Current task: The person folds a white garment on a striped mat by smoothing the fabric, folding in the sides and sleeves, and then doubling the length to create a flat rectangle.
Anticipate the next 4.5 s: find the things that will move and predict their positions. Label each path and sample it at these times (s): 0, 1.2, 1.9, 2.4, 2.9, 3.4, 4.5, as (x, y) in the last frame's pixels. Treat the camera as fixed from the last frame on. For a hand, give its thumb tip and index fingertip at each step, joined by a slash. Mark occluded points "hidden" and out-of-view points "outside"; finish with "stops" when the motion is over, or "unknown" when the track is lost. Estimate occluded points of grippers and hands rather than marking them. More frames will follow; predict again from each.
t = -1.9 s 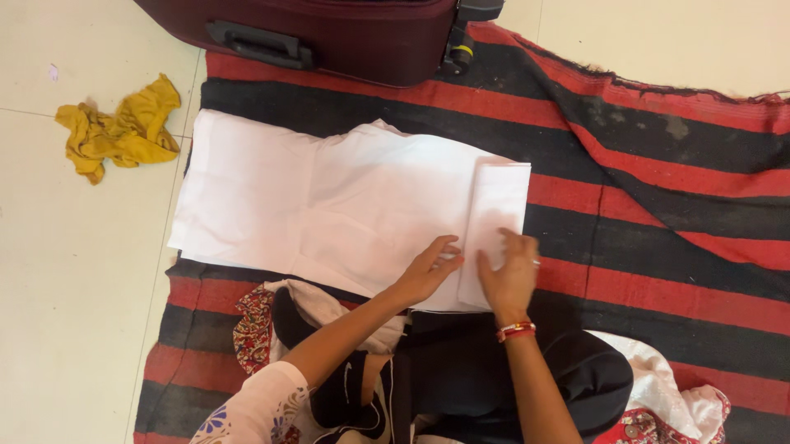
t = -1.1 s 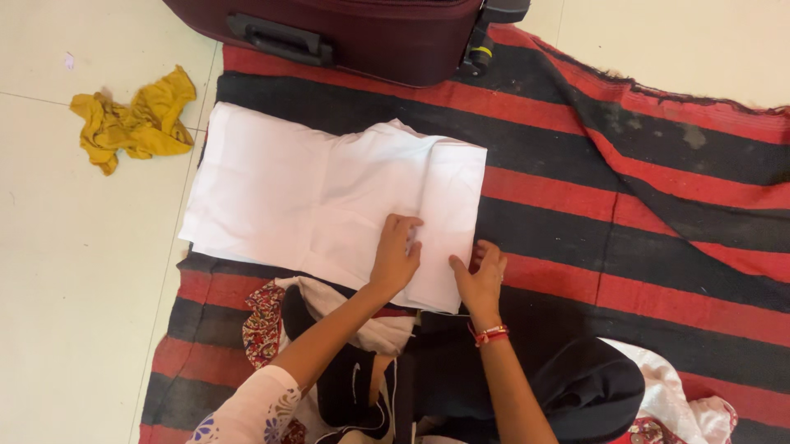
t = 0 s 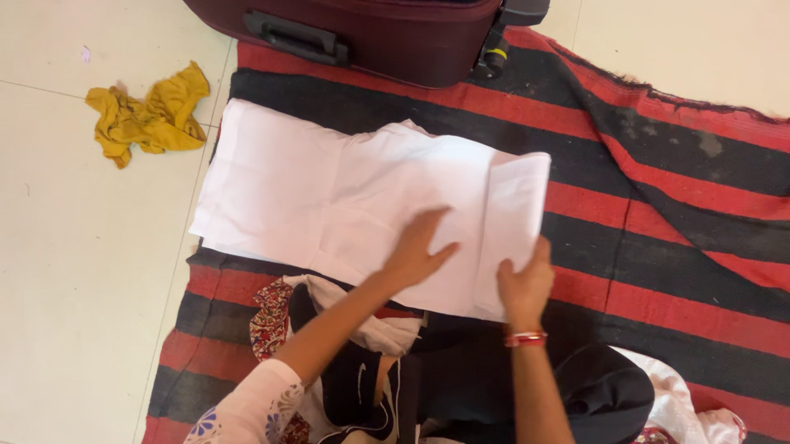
white garment: (365, 212) (387, 215) (390, 213) (391, 211) (396, 211) (395, 217) (410, 222)
left hand: (457, 247)/(451, 208) (414, 144)/(415, 136) (416, 146)/(412, 136) (421, 132)/(419, 125) (454, 239)/(466, 218) (477, 274)/(478, 249) (535, 268)/(528, 239)
right hand: (505, 260)/(527, 241) (357, 271)/(373, 224) (359, 269)/(375, 223) (360, 267)/(375, 222) (475, 267)/(482, 231) (536, 263)/(576, 254) (520, 272)/(539, 239)

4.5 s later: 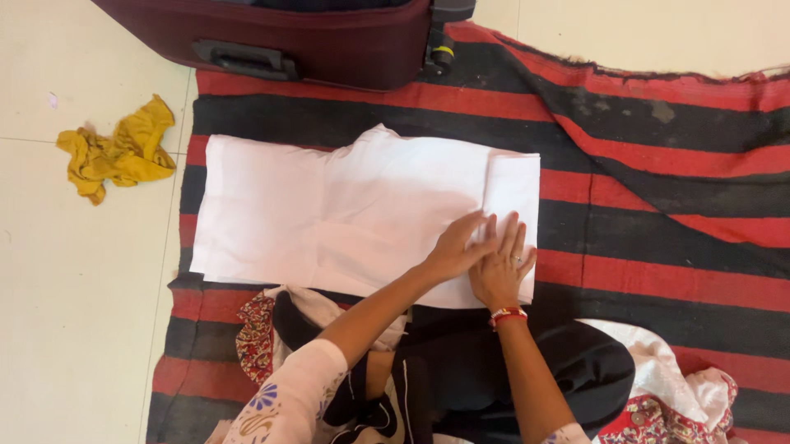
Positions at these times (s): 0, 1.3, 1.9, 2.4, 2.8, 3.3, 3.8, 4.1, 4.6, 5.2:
white garment: (368, 215) (333, 220) (333, 221) (308, 219) (309, 218) (317, 219) (348, 223) (438, 220) stops
left hand: (492, 244)/(485, 217) (418, 243)/(411, 220) (418, 267)/(415, 230) (382, 226)/(376, 216) (362, 230)/(349, 209) (384, 241)/(371, 212) (344, 221)/(343, 208) (307, 214)/(296, 211) (350, 256)/(328, 245) (348, 278)/(345, 281)
right hand: (481, 250)/(494, 216) (420, 255)/(446, 222) (436, 258)/(473, 237) (357, 275)/(374, 244) (384, 255)/(405, 237) (393, 249)/(423, 235) (418, 242)/(437, 238) (506, 232)/(540, 222) (348, 280)/(351, 253) (356, 280)/(343, 270)

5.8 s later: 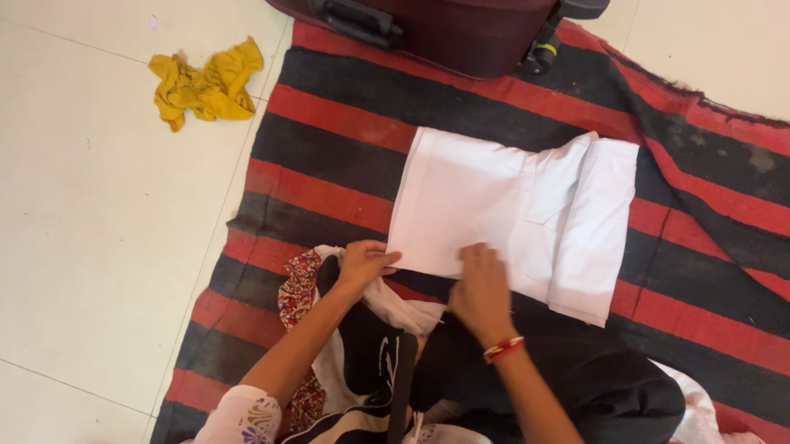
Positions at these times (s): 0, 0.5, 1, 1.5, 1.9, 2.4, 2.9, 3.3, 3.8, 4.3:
white garment: (513, 222) (504, 217) (493, 211) (493, 213) (494, 214) (497, 210) (492, 218) (493, 214) (488, 219) (491, 210)
left hand: (397, 253)/(393, 251) (385, 243)/(378, 234) (374, 230)/(366, 218) (373, 228)/(364, 219) (376, 222)/(364, 212) (405, 215)/(398, 190) (441, 244)/(454, 162) (455, 175)/(457, 138) (419, 153)/(403, 136) (408, 150)/(387, 141)
right hand: (467, 282)/(459, 264) (497, 288)/(490, 268) (508, 283)/(496, 280) (507, 283)/(500, 271) (469, 269)/(472, 245) (477, 256)/(485, 229) (475, 265)/(490, 211) (533, 220)/(558, 198) (575, 217)/(594, 227) (586, 203)/(607, 211)

